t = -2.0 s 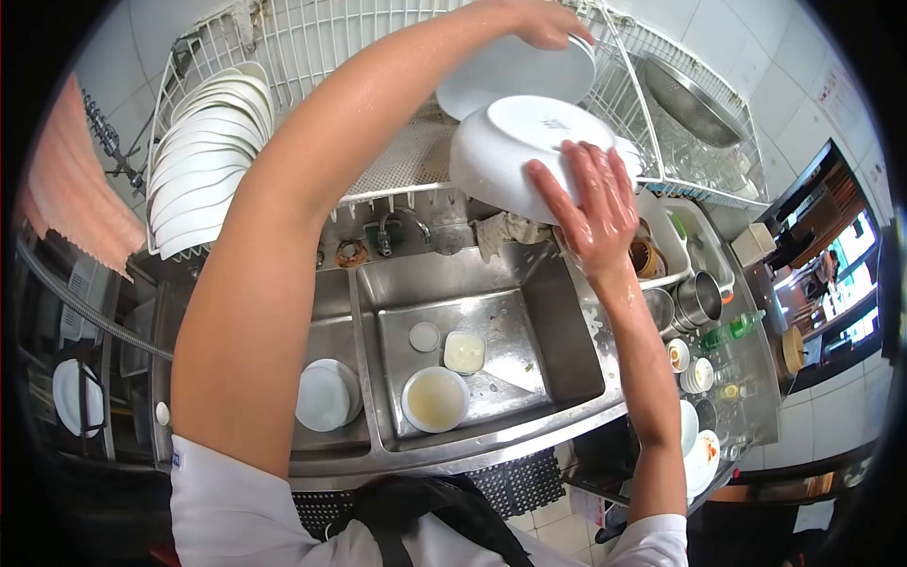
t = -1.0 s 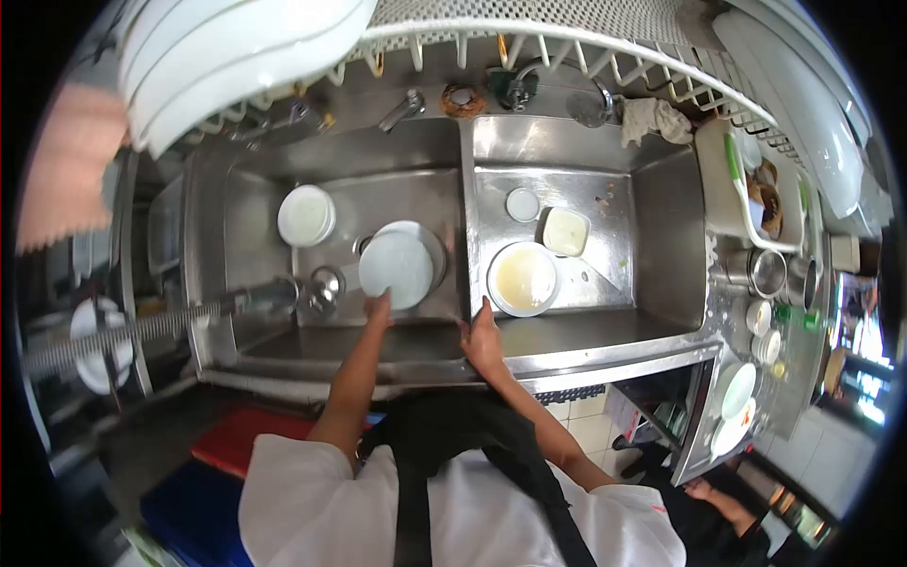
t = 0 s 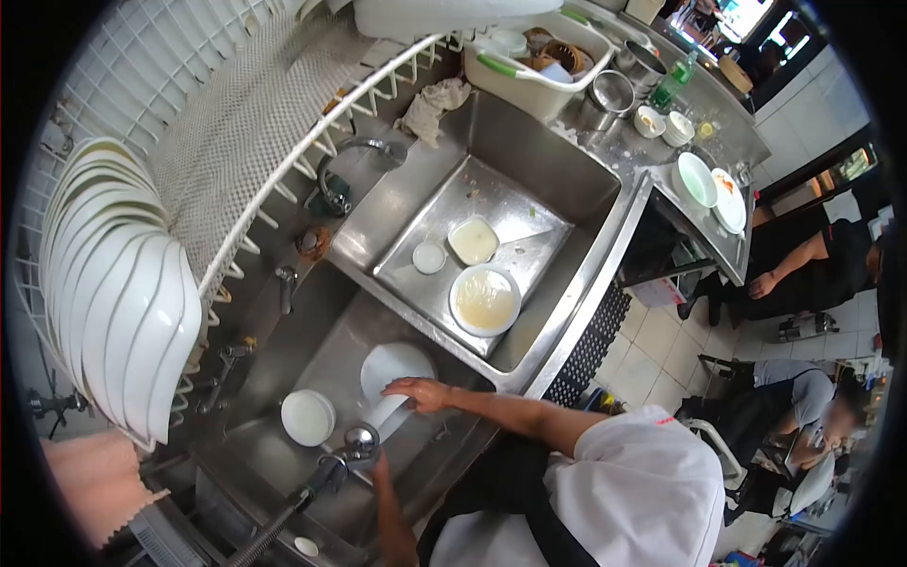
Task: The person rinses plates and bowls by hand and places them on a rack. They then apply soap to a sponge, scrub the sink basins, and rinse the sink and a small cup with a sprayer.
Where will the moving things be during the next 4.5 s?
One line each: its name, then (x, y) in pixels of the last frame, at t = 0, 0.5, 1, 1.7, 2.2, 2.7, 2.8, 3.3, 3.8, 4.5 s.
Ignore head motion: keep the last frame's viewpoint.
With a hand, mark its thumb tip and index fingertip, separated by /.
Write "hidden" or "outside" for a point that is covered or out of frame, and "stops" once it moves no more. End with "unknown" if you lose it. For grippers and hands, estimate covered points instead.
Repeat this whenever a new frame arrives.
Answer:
large white bowl: (461, 14) (461, 14) (461, 14) outside outside outside outside outside stops
large white bowl: (387, 415) (393, 430) (550, 319) (685, 72) outside outside outside (457, 1) stops
white plate: (395, 369) (395, 369) (395, 369) (395, 369) (395, 369) (395, 369) (395, 369) (395, 375) (399, 378) (397, 403)
left hand: (369, 434)/(362, 432) (388, 468)/(365, 457) (473, 364)/(438, 331) outside outside (544, 9)/outside (536, 115)/(521, 95) (402, 383)/(387, 377) (360, 387)/(363, 385) (379, 419)/(378, 412)
right hand: (409, 406)/(381, 385) (404, 448)/(386, 453) (604, 315)/(596, 292) (728, 113)/(729, 82) outside (516, 103)/(529, 71) (503, 186)/(505, 160) (460, 363)/(459, 345) (465, 362)/(467, 346) (450, 408)/(429, 388)

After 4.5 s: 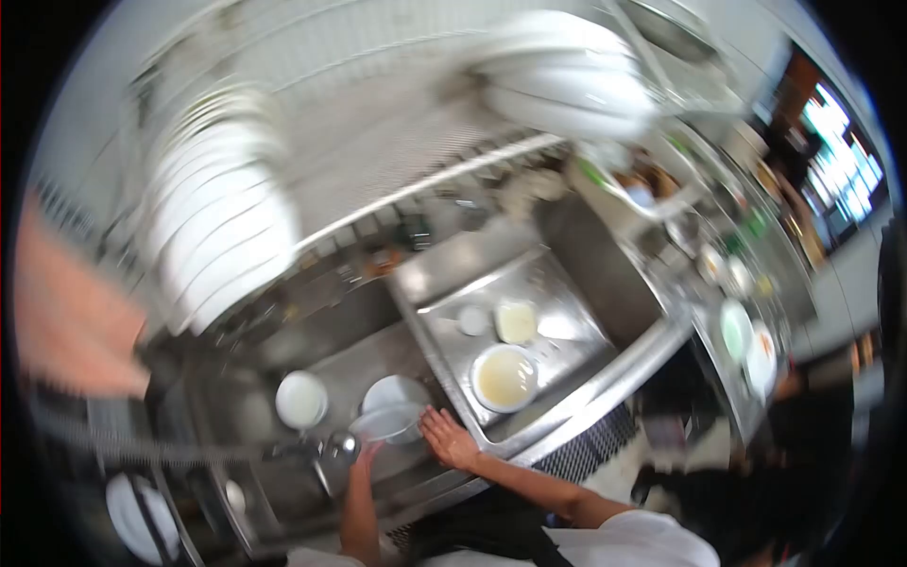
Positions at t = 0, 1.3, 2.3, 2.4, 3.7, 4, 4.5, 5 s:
white plate: (388, 422) (306, 454) (204, 515) (199, 523) (117, 513) (114, 523) stops
white plate: (395, 394) (395, 394) (402, 408) (401, 408) (353, 463) (374, 426) (380, 423) (370, 422)
white plate: hidden hidden hidden hidden (324, 438) (324, 438) (324, 438) (343, 426)
left hand: (364, 430)/(366, 425) (293, 455)/(297, 453) (199, 532)/(198, 533) (190, 540)/(195, 540) unknown
right hand: (430, 446)/(421, 420) (361, 433)/(366, 434) (381, 392)/(380, 380) (382, 393)/(379, 381) (363, 466)/(345, 465) (392, 426)/(394, 423) (419, 408)/(414, 414) (384, 387)/(385, 400)

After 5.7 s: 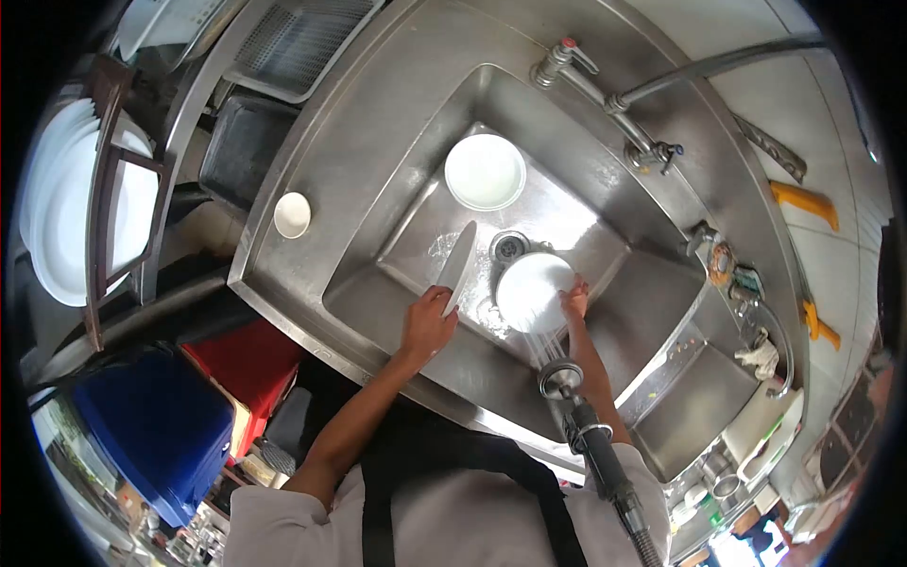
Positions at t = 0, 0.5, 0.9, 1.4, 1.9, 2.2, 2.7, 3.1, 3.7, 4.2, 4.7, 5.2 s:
white plate: (458, 269) (426, 262) (323, 346) hidden hidden hidden hidden hidden hidden hidden hidden hidden
white plate: (537, 292) (532, 301) (517, 335) (504, 388) (509, 377) (507, 335) (532, 343) (538, 295) (322, 381) (94, 427) hidden hidden
white plate: hidden hidden hidden hidden hidden (547, 293) (547, 293) (543, 293) (538, 292) (509, 312) (514, 358) (535, 314)
left hand: (456, 307)/(449, 296) (433, 312)/(427, 303) (285, 414)/(288, 377) unknown
right hand: (557, 292)/(577, 273) (562, 291)/(577, 286) (512, 328)/(508, 318) (501, 348)/(489, 333) (543, 385)/(536, 366) (535, 349)/(537, 338) (572, 350)/(561, 341) (585, 302)/(569, 307) (560, 299)/(569, 296) (523, 326)/(526, 312) (522, 390)/(523, 364) (557, 342)/(557, 334)

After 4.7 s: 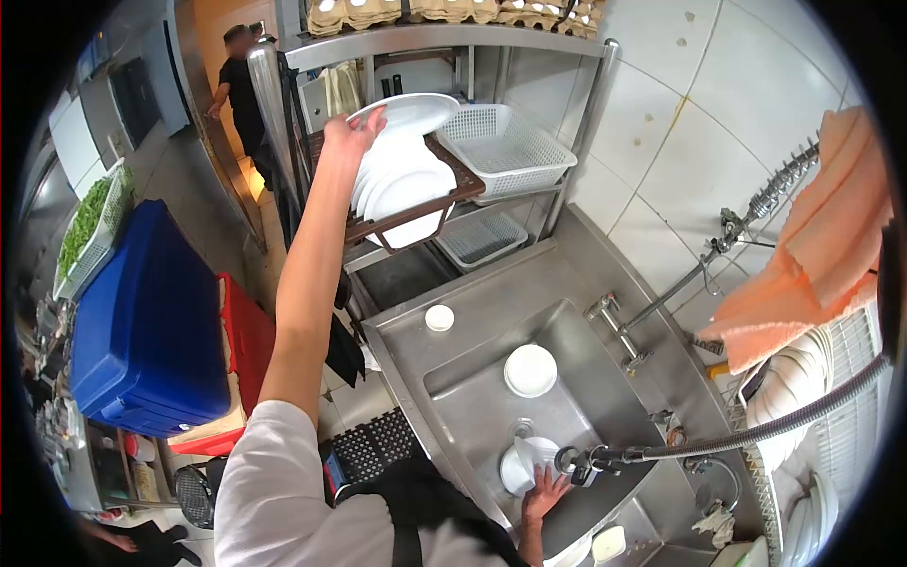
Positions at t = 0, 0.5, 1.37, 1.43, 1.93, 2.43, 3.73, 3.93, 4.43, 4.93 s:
white plate: (404, 115) (365, 126) (365, 126) (365, 126) (365, 126) hidden hidden hidden hidden hidden
white plate: (530, 465) (536, 466) (530, 438) (520, 424) (472, 360) (453, 89) (341, 112) stops
white plate: hidden hidden (555, 460) (545, 459) (537, 453) (530, 451) (551, 454) (551, 452) (503, 380) (500, 365)
left hand: (345, 114)/(359, 113) (510, 304)/(508, 288) (527, 406)/(523, 419) (521, 397)/(518, 410) (484, 330)/(481, 327) (411, 74)/(421, 77) (548, 451)/(541, 448) (538, 438)/(527, 444) (483, 384)/(481, 390) (485, 374)/(477, 379)
right hand: (536, 479)/(538, 465) (550, 483)/(551, 480) (559, 480)/(554, 482) (556, 477)/(553, 479) (558, 457)/(558, 454) (538, 457)/(541, 443) (578, 473)/(564, 466) (580, 482)/(569, 478) (549, 453)/(561, 450) (549, 453)/(558, 442)

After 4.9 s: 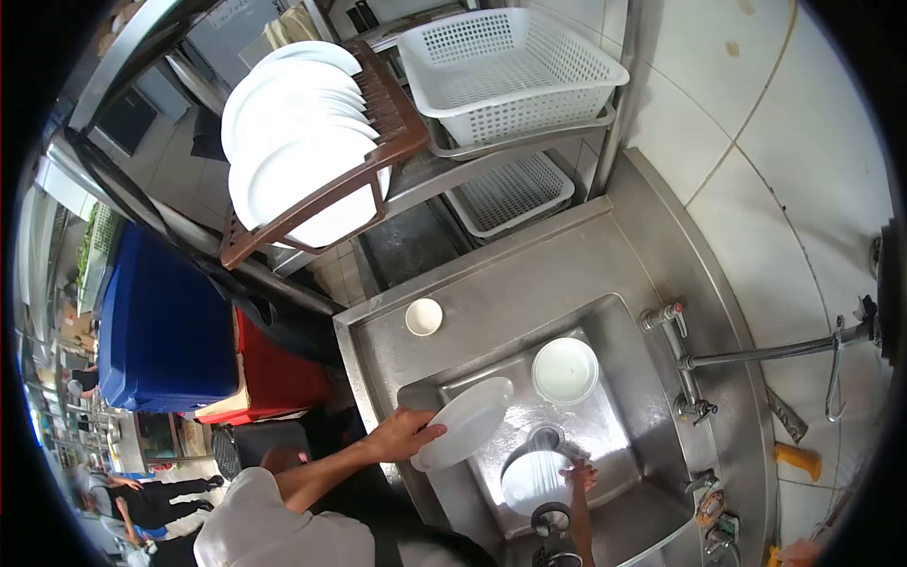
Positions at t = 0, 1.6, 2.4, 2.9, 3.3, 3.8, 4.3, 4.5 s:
white plate: (463, 424) hidden hidden hidden (145, 87) hidden hidden hidden
white plate: (539, 483) (546, 492) (553, 482) (478, 414) (315, 414) (281, 29) (305, 40) hidden
white plate: hidden (517, 469) (517, 469) (519, 472) (537, 461) (551, 493) (550, 505) (551, 496)
left hand: (442, 429)/(437, 428) (289, 42)/(311, 42) (551, 473)/(548, 479) (436, 416)/(441, 421) (224, 331)/(282, 342) (209, 52)/(227, 38) (267, 35)/(259, 43) (244, 74)/(251, 61)
right hand: (567, 475)/(582, 462) (555, 522)/(553, 515) (584, 509)/(577, 506) (540, 502)/(545, 500) (530, 495)/(530, 487) (539, 536)/(542, 525) (536, 553)/(538, 540) (534, 545)/(535, 533)

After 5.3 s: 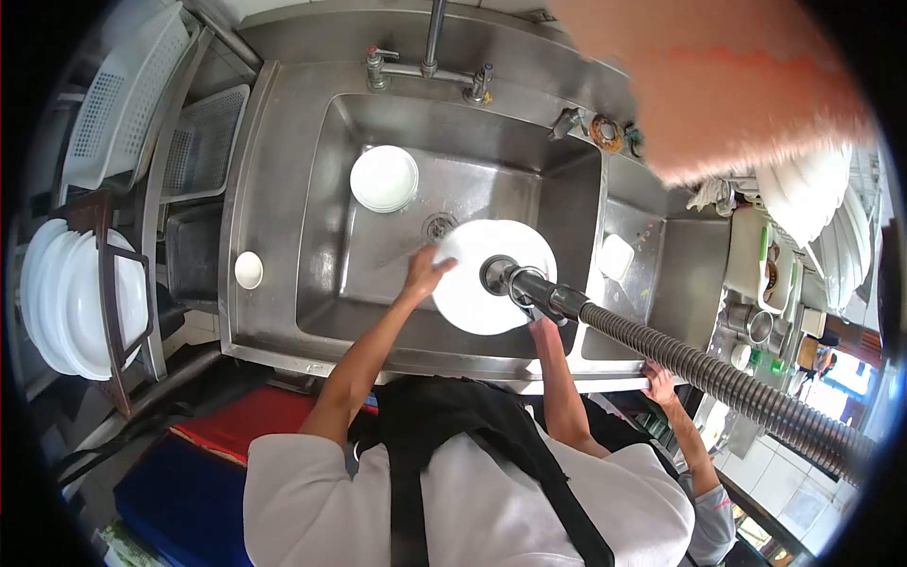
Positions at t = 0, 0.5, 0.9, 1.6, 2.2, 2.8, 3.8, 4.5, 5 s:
white plate: (493, 276) (474, 268) (466, 242) (475, 267) (449, 273) (512, 293) (472, 260) (455, 259) (506, 282)
white plate: hidden (514, 285) (508, 281) (477, 288) (486, 278) (509, 311) hidden (493, 307) (515, 302)
left hand: (453, 260)/(447, 258) (468, 289)/(466, 288) (439, 249)/(428, 241) (436, 260)/(416, 245) (444, 292)/(448, 286) (508, 285)/(508, 274) (430, 248)/(416, 236) (428, 256)/(429, 252) (478, 288)/(481, 282)
right hand: (546, 277)/(535, 293) (539, 280)/(548, 271) (548, 297)/(544, 290) (513, 275)/(510, 265) (510, 281)/(513, 271) (534, 301)/(539, 301) (532, 268)/(526, 261) (522, 293)/(528, 284) (538, 297)/(543, 291)

